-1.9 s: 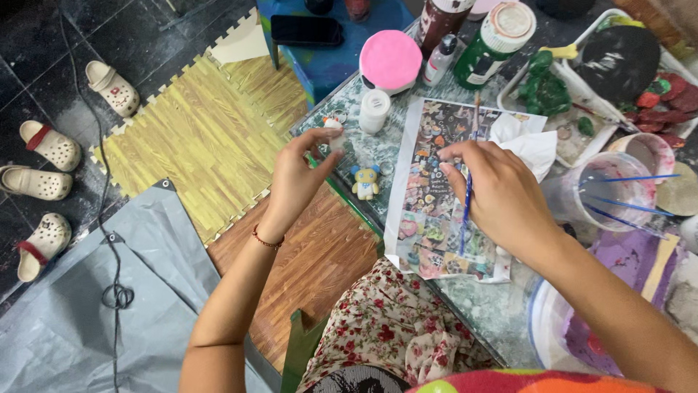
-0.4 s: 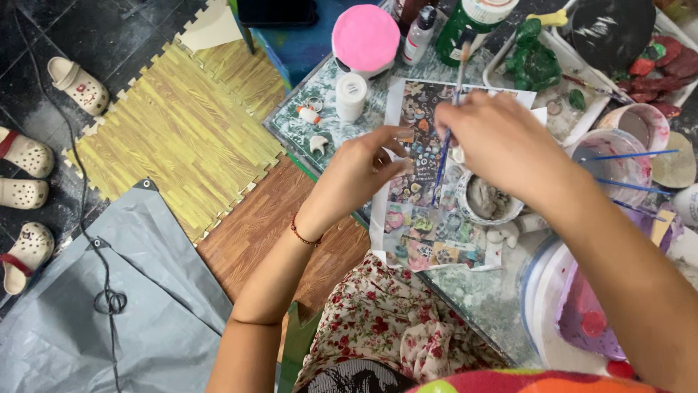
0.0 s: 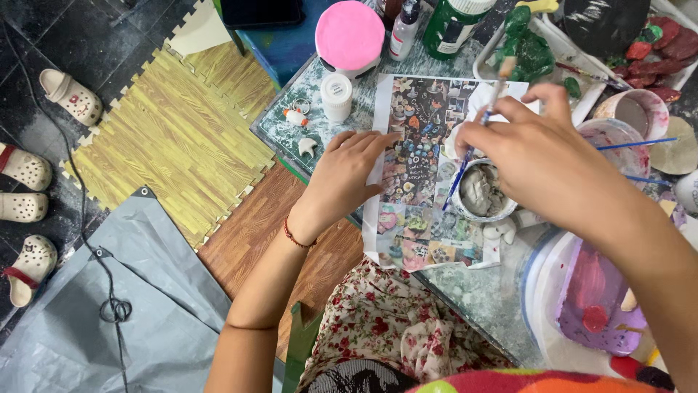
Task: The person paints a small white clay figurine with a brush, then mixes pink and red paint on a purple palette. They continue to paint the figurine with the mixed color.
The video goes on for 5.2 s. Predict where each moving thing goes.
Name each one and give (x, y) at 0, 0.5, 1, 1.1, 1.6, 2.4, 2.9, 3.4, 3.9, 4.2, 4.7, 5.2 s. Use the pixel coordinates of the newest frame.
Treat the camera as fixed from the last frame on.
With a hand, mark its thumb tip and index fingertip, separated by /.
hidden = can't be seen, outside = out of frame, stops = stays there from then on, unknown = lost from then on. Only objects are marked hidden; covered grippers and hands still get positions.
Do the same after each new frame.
blue paintbrush: (476, 136) (496, 152) (503, 139) (501, 139) (487, 141) (492, 147) stops
left hand: (381, 191)/(396, 133) (381, 195)/(404, 136) (382, 198)/(395, 129) (383, 198)/(394, 125) (398, 200)/(412, 157) (426, 221)/(428, 207) (422, 219)/(423, 207) (486, 248)/(497, 221) (557, 255)/(580, 208) (495, 237)/(483, 151) (595, 323)/(633, 308) (632, 335)/(689, 330)
right hand: (511, 159)/(465, 145) (516, 180)/(503, 168) (522, 174)/(515, 162) (523, 173)/(518, 163) (527, 178)/(514, 165) (527, 188)/(522, 178) (507, 206)/(516, 178) (555, 225)/(575, 220) (599, 259)/(605, 248) (617, 249)/(632, 242) (658, 362)/(665, 329) outside

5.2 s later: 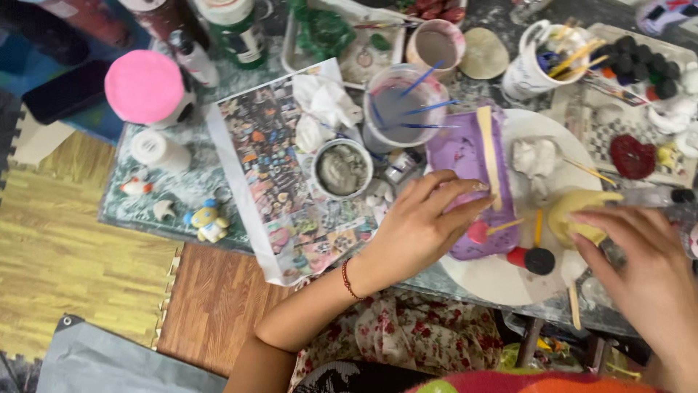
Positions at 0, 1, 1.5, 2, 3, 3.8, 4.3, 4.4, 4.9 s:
small piece of gray clay: hidden (537, 182) (519, 181) (477, 186) (279, 200) (297, 197) (357, 201) (366, 202) (390, 222)
left hand: (463, 226)/(486, 200) (513, 212)/(523, 161) (502, 201)/(497, 172) (454, 208)/(455, 177) (265, 193)/(273, 187) (278, 195)/(277, 193) (348, 204)/(345, 202) (353, 200)/(359, 204) (381, 205)/(399, 225)
right hand: (578, 236)/(582, 216) (546, 200)/(558, 190) (530, 194)/(540, 183) (491, 199)/(499, 176) (290, 209)/(291, 197) (299, 202)/(304, 188) (363, 196)/(366, 193) (384, 195)/(384, 195) (435, 222)/(422, 235)

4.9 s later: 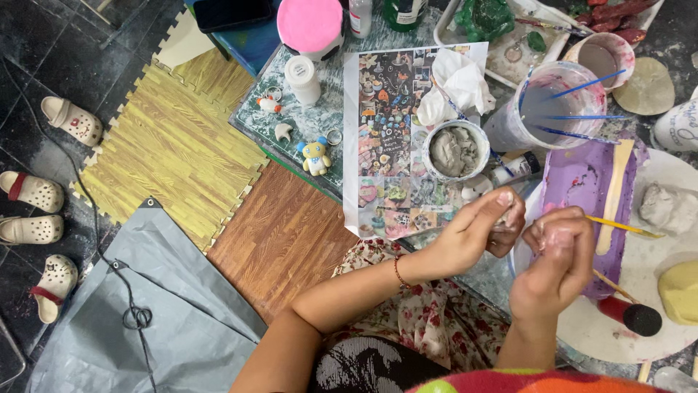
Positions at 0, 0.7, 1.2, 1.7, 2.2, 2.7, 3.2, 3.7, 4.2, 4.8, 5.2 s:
small piece of gray clay: (508, 215) (523, 211) (561, 238) hidden hidden hidden hidden (548, 219) hidden hidden hidden
thin pale wooden paintbrush: (612, 285) (612, 285) (612, 285) (612, 285) (612, 285) (612, 285) (612, 285) (612, 285) (612, 285) (628, 288) (648, 292)
left hand: (506, 196)/(515, 222) (530, 211)/(553, 191) (557, 246)/(597, 172) (555, 194)/(559, 237) (606, 238)/(631, 179) (627, 220)/(686, 178) (610, 233)/(657, 208) (599, 223)/(583, 234) (547, 211)/(561, 193) (538, 235)/(556, 213) (582, 248)/(587, 229)
right hand: (564, 231)/(540, 240) (566, 232)/(575, 209) (579, 253)/(581, 201) (603, 266)/(657, 184) (627, 254)/outside (653, 262)/outside (657, 261)/outside outside (671, 324)/(697, 305) (649, 317)/(662, 294) (681, 316)/outside

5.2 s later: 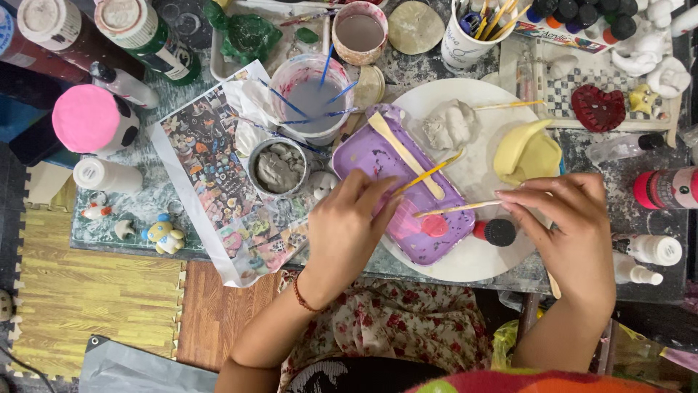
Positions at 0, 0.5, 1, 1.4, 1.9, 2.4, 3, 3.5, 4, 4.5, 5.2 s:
small piece of gray clay: hidden hidden (392, 203) (405, 190) (387, 194) (382, 183) hidden hidden hidden hidden hidden
yellow paintbrush: (426, 175) (426, 190) (478, 188) (494, 196) (523, 181) (508, 188) (501, 183) stops
thin pale wooden paintbrush: (458, 209) (484, 195) (498, 197) (510, 189) (530, 179) (520, 188) (516, 176) stops
small red paint bottle with black cap: (494, 231) (494, 231) (494, 231) (494, 231) (494, 231) (494, 231) (516, 226) (534, 225) (489, 219) (520, 225) hidden
left hand: (397, 200)/(390, 184) (399, 198)/(392, 191) (429, 202)/(430, 185) (447, 204)/(449, 188) (428, 198)/(431, 154) (405, 193)/(414, 155) (469, 200)/(479, 184) (502, 230)/(530, 190) (488, 201)/(483, 206) (530, 246)/(529, 214) (670, 179)/(677, 180)
right hand: (508, 208)/(507, 191) (527, 199)/(533, 191) (552, 195)/(551, 194) (542, 198)/(548, 187) (552, 193)/(560, 194) (523, 220)/(534, 203) (510, 239)/(536, 215) (549, 237)/(567, 224) (492, 239)/(516, 206) (542, 224)/(533, 215) (694, 183)/outside

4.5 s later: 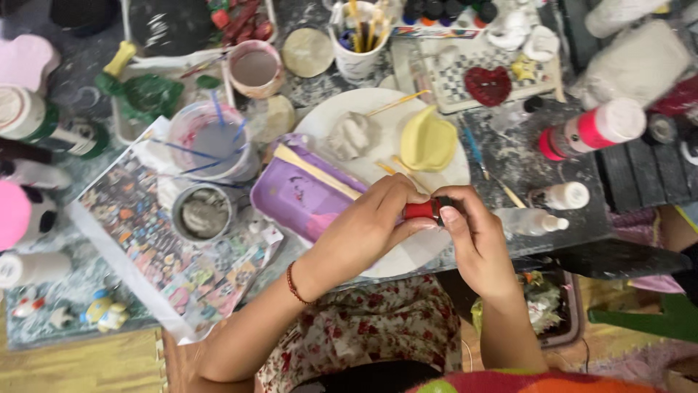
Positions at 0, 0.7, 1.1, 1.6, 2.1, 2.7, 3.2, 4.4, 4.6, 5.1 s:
small red paint bottle with black cap: (426, 210) hidden hidden hidden hidden hidden hidden (509, 150) stops
large pink-red paint bottle: (587, 131) (587, 131) (606, 127) (534, 194) (479, 131) (460, 116) (388, 152) (324, 239) (307, 230) (272, 225)
white paint bottle lid: (622, 120) (653, 125) (667, 127) (611, 202) (561, 107) (505, 115) (436, 186) (340, 253) (343, 243) (377, 78)
left hand: (430, 228)/(421, 200) (548, 134)/(554, 133) (565, 156)/(606, 101) (563, 247)/(573, 158) (520, 172)/(531, 91) (480, 153)/(459, 83) (415, 205)/(434, 145) (338, 289)/(335, 210) (327, 278)/(321, 206) (314, 258)/(255, 208)
right hand: (444, 204)/(437, 197) (573, 132)/(600, 112) (604, 133)/(665, 97) (585, 172)/(590, 161) (541, 91)/(538, 78) (482, 89)/(486, 79) (437, 195)/(392, 141) (377, 268)/(328, 261) (378, 250)/(344, 253) (378, 106)/(368, 50)

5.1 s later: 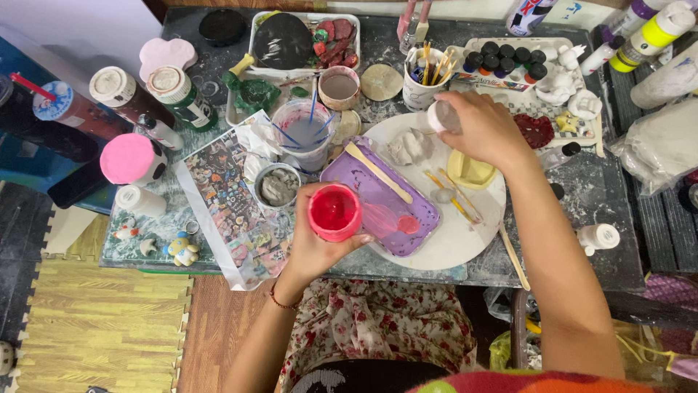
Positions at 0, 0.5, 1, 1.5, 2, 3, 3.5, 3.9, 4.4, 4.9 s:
yellow paintbrush: (450, 198) (450, 198) (463, 201) (479, 232) (400, 296) (391, 289) (455, 254) (428, 252) stops
large pink-red paint bottle: (333, 216) (329, 236) (342, 248) (350, 271) (358, 273) (361, 276) (358, 273) stops
white paint bottle lid: (444, 117) (439, 131) stops
left hand: (370, 240)/(334, 190) (364, 254)/(326, 209) (373, 266)/(341, 221) (379, 278)/(348, 242) (383, 279)/(355, 243) stops
right hand: (440, 138)/(441, 96) (473, 205)/(481, 197) (476, 217)/(486, 212) (525, 249)/(529, 249) (457, 329)/(458, 317) (435, 310)/(437, 304) (504, 279)/(505, 277) (461, 275)/(468, 270) (456, 273)/(463, 270) (454, 272)/(461, 268)

